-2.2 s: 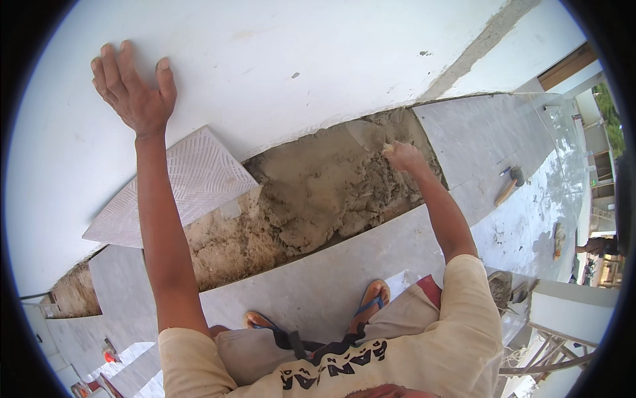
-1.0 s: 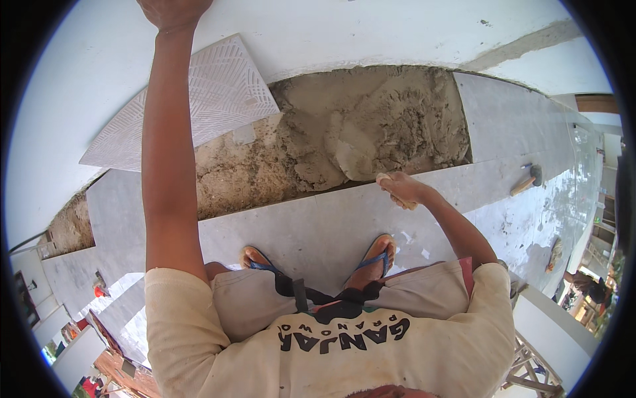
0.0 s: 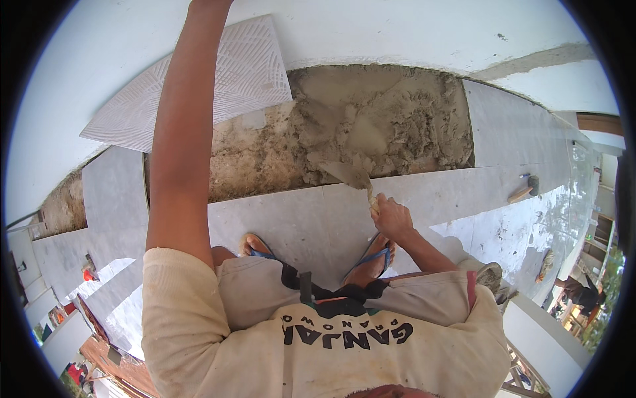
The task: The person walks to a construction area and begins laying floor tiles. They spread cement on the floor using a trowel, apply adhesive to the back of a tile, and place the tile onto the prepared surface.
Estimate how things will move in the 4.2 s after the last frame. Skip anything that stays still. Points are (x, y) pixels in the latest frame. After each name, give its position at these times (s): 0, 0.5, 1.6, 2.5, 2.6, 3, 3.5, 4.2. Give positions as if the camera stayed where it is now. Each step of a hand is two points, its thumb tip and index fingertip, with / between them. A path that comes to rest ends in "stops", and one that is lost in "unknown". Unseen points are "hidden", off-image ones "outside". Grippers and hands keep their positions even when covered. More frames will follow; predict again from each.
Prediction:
pointed metal trowel with wooden handle: (355, 177) (334, 180) (349, 187) (426, 154) (414, 158) (414, 167) (429, 157) (420, 153)
right hand: (373, 213)/(382, 202) (354, 210)/(357, 208) (369, 206)/(372, 212) (429, 178)/(432, 181) (417, 184)/(423, 186) (425, 195)/(433, 188) (432, 184)/(438, 181) (416, 179)/(423, 181)

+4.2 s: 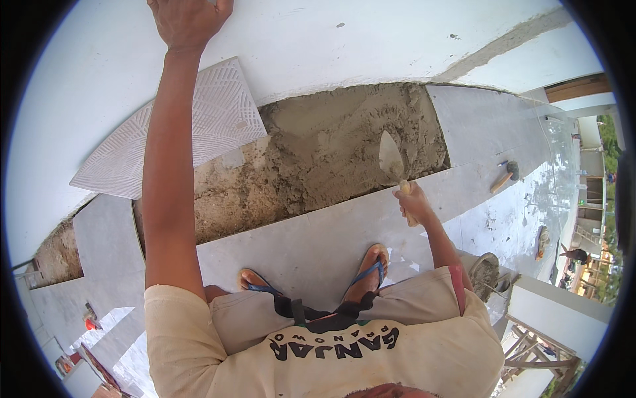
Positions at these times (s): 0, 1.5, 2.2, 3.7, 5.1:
pointed metal trowel with wooden handle: (395, 166) (396, 157) (421, 169) (458, 165) (392, 120)
right hand: (395, 192)/(403, 192) (398, 173)/(398, 181) (422, 178)/(417, 187) (458, 184)/(459, 187) (405, 152)/(410, 141)

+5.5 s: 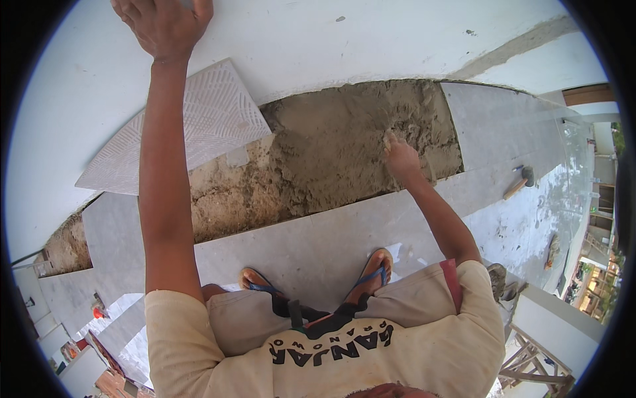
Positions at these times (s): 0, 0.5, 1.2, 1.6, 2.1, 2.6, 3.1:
pointed metal trowel with wooden handle: (388, 129) (361, 150) (466, 168) (474, 159) (470, 159) (469, 180) (466, 189)
right hand: (387, 151)/(391, 133) (376, 174)/(376, 177) (459, 191)/(470, 184) (464, 190)/(473, 181) (462, 191)/(470, 180) (476, 198)/(474, 201) (475, 199)/(475, 208)

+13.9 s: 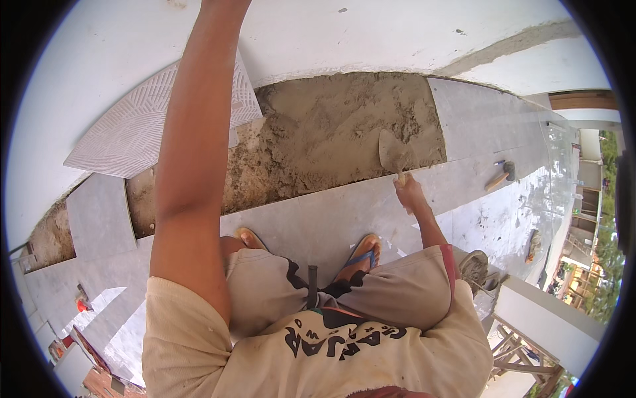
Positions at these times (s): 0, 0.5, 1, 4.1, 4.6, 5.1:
pointed metal trowel with wooden handle: (395, 157) (385, 142) (287, 160) (316, 193) (309, 193) (363, 164)
right hand: (397, 180)/(405, 177) (390, 169)/(399, 167) (312, 184)/(318, 173) (338, 207)/(345, 199) (334, 217)/(340, 207) (371, 194)/(380, 190)

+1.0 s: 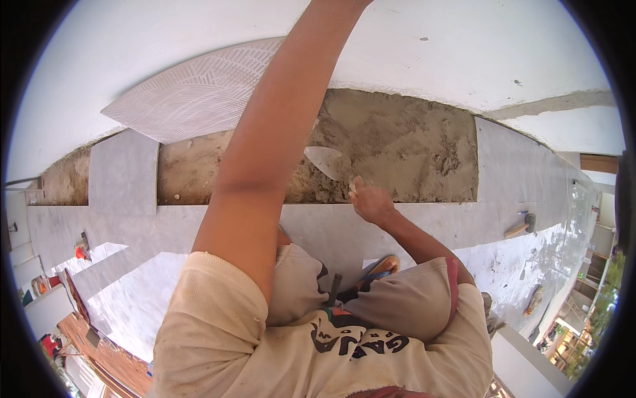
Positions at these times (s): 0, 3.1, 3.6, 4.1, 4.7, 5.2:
pointed metal trowel with wooden handle: (334, 166) (352, 204) (347, 202) (402, 188) (433, 190) (450, 187)
right hand: (353, 195)/(360, 186) (370, 223)/(378, 217) (365, 232)/(372, 223) (403, 218)/(412, 216) (433, 214)/(440, 216) (443, 199)/(438, 206)

